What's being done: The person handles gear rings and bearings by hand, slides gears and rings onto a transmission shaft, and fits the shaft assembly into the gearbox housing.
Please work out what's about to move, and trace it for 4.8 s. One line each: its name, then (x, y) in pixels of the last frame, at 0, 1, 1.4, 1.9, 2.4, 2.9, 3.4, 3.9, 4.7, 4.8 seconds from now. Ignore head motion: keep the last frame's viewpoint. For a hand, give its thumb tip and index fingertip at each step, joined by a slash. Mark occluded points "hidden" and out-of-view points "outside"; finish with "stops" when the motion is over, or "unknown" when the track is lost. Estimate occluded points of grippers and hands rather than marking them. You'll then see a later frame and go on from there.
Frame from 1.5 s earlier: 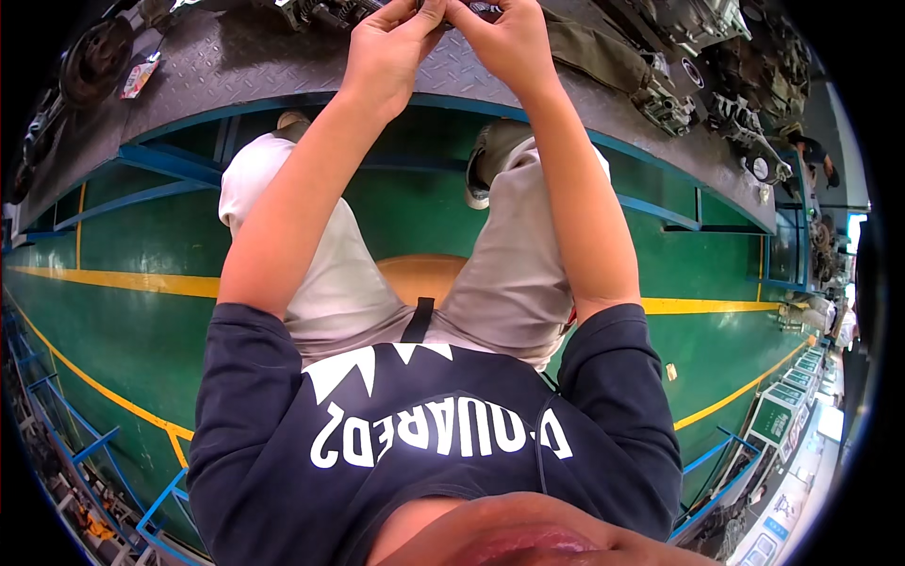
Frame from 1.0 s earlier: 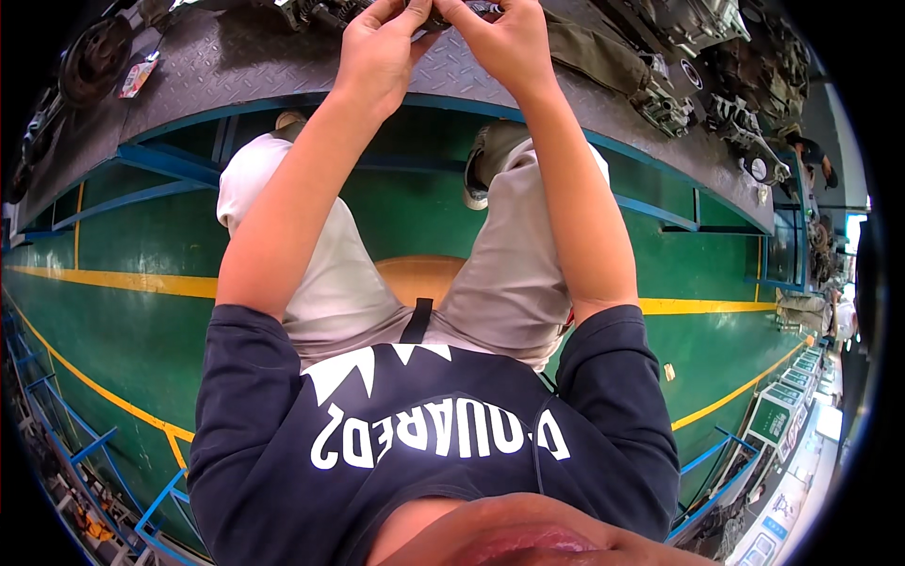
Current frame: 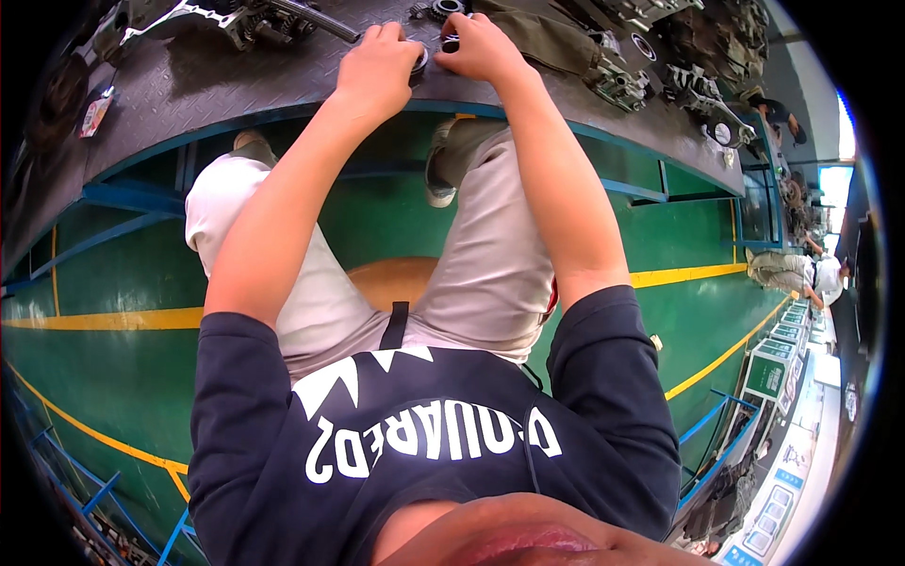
dark splined synchronizer sleeve ring: (417, 61) (402, 55) (398, 61) (399, 61) (401, 61) (399, 60) (403, 60) (393, 59) (401, 56) (403, 59)
toothed steel synchronizer hub: (444, 52) (406, 44) hidden hidden hidden hidden (403, 54) hidden hidden hidden
left hand: (398, 72)/(418, 51) (428, 168)/(430, 142) (425, 174)/(429, 145) (426, 179)/(429, 151) (432, 178)/(430, 156) (434, 186)/(436, 162) (429, 186)/(433, 160) (426, 188)/(430, 162) (423, 75)/(378, 48) (422, 72)/(378, 49)
right hand: (438, 54)/(448, 36) (405, 56)/(402, 24) (402, 56)/(396, 27) (400, 55)/(395, 26) (404, 54)/(398, 28) (404, 53)/(396, 29) (396, 31)/(404, 14) (393, 62)/(395, 34) (398, 65)/(400, 32) (399, 53)/(403, 17)

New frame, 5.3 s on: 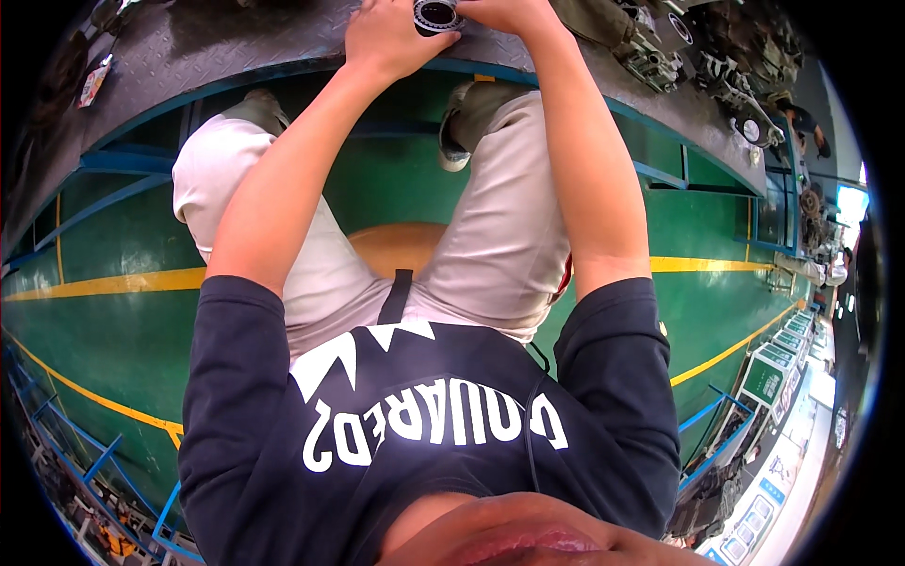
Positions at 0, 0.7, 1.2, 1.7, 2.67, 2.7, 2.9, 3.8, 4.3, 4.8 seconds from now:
dark splined synchronizer sleeve ring: (437, 16) outside outside outside outside outside outside outside (429, 1) (431, 9)
toothed steel synchronizer hub: (437, 13) outside outside outside outside outside outside outside (477, 11) outside
left hand: (451, 34)/(413, 6) (468, 19)/outside outside outside outside outside outside outside (447, 18)/outside (447, 31)/outside
right hand: (463, 4)/outside outside outside outside outside outside outside outside (474, 13)/outside (480, 4)/outside

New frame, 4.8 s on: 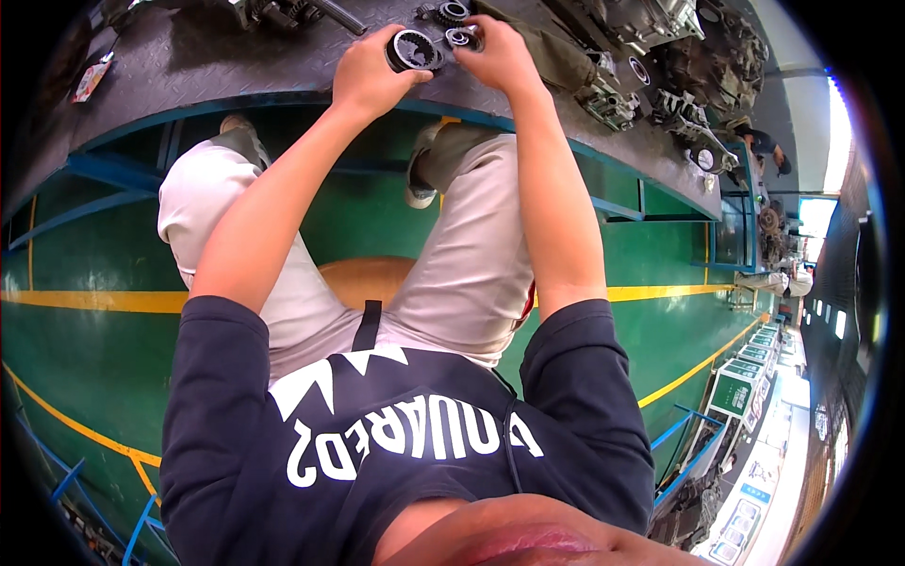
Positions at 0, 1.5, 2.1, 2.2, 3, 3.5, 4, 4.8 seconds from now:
dark splined synchronizer sleeve ring: (414, 52) (391, 65) (391, 65) (391, 65) (392, 59) (407, 56) stops
toothed steel synchronizer hub: (464, 38) (442, 30) (391, 60) (393, 61) (391, 57) (408, 53) stops
left hand: (426, 74)/(406, 30) (369, 113)/(368, 80) (367, 113)/(363, 81) (369, 114)/(366, 82) (381, 109)/(386, 70) (406, 131)/(419, 105) (410, 132)/(421, 113) (408, 145)/(417, 125)
right hand: (457, 49)/(469, 19) (436, 40)/(441, 36) (393, 70)/(390, 65) (398, 70)/(393, 65) (404, 59)/(414, 49) (411, 83)/(408, 29) (405, 68)/(406, 22) (405, 73)/(406, 27)

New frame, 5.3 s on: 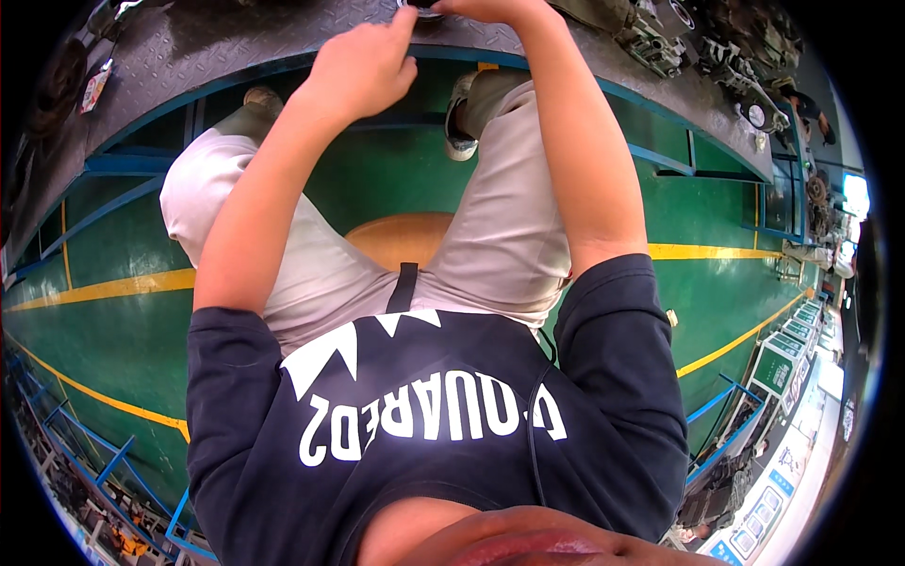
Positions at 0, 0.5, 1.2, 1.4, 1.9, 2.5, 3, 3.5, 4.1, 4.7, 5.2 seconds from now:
dark splined synchronizer sleeve ring: (421, 7) (423, 9) (425, 9) (427, 10) (428, 9) (437, 9) (435, 9) (440, 7) (452, 8) (454, 11) (459, 12)
left hand: (412, 51)/(402, 35) (393, 40)/(383, 15) (401, 45)/(390, 14) stops
right hand: (436, 9)/outside (441, 25)/(430, 15) (436, 2)/outside (444, 1)/outside (447, 8)/(440, 8) outside outside/(461, 1) outside outside/(467, 4) outside outside

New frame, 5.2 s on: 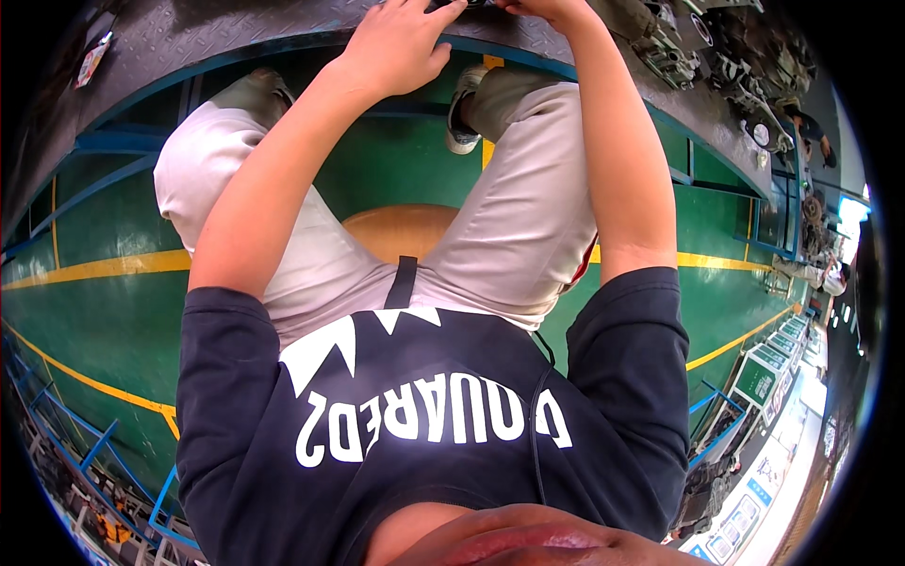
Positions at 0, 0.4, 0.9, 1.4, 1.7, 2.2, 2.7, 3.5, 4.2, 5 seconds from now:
dark splined synchronizer sleeve ring: (478, 3) (482, 2) (480, 5) (485, 4) (494, 8) (498, 5) (500, 4) (502, 7) (508, 8) (511, 6)
left hand: (439, 46)/(454, 1) (454, 61)/(473, 18) (453, 64)/(475, 19) (449, 50)/(466, 0) (462, 64)/(483, 14) (462, 66)/(490, 9) (461, 62)/(490, 11) (459, 64)/(489, 10) (462, 65)/(493, 11) (463, 65)/(497, 9)
right hand: outside outside outside outside outside outside outside (525, 2)/(526, 5) outside outside

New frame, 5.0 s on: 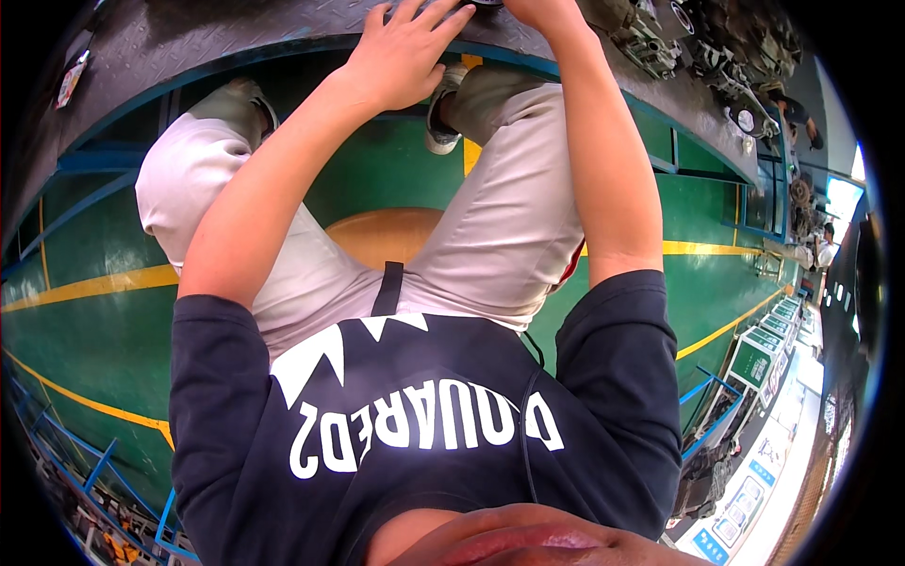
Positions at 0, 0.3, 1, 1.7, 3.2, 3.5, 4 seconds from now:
dark splined synchronizer sleeve ring: (485, 3) (471, 2) (427, 7) (430, 11) (435, 10) (437, 11) (445, 10)
left hand: (438, 65)/(470, 7) (434, 64)/(463, 5) (443, 20)/outside (443, 19)/outside (443, 21)/outside (446, 16)/outside (434, 10)/outside

